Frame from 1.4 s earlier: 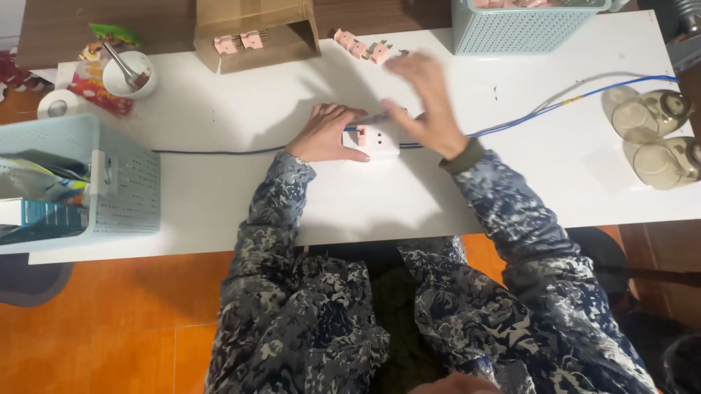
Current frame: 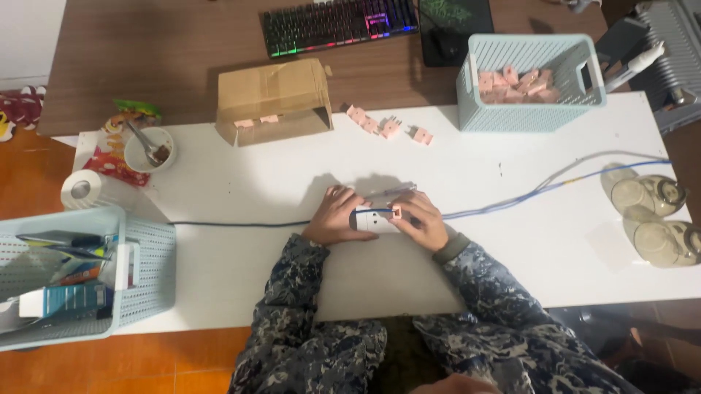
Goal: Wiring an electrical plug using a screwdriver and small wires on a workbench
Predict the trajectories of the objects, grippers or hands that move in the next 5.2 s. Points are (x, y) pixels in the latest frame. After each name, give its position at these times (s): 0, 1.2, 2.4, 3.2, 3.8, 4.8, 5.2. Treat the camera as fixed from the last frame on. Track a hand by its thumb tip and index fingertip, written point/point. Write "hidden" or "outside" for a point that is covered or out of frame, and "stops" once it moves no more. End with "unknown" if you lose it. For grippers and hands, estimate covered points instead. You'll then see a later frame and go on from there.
left hand: (377, 236)/(365, 204) (383, 215)/(372, 209) (376, 205)/(368, 203) (380, 205)/(372, 201) (376, 200)/(373, 199) (378, 202)/(372, 199) (381, 198)/(372, 201)

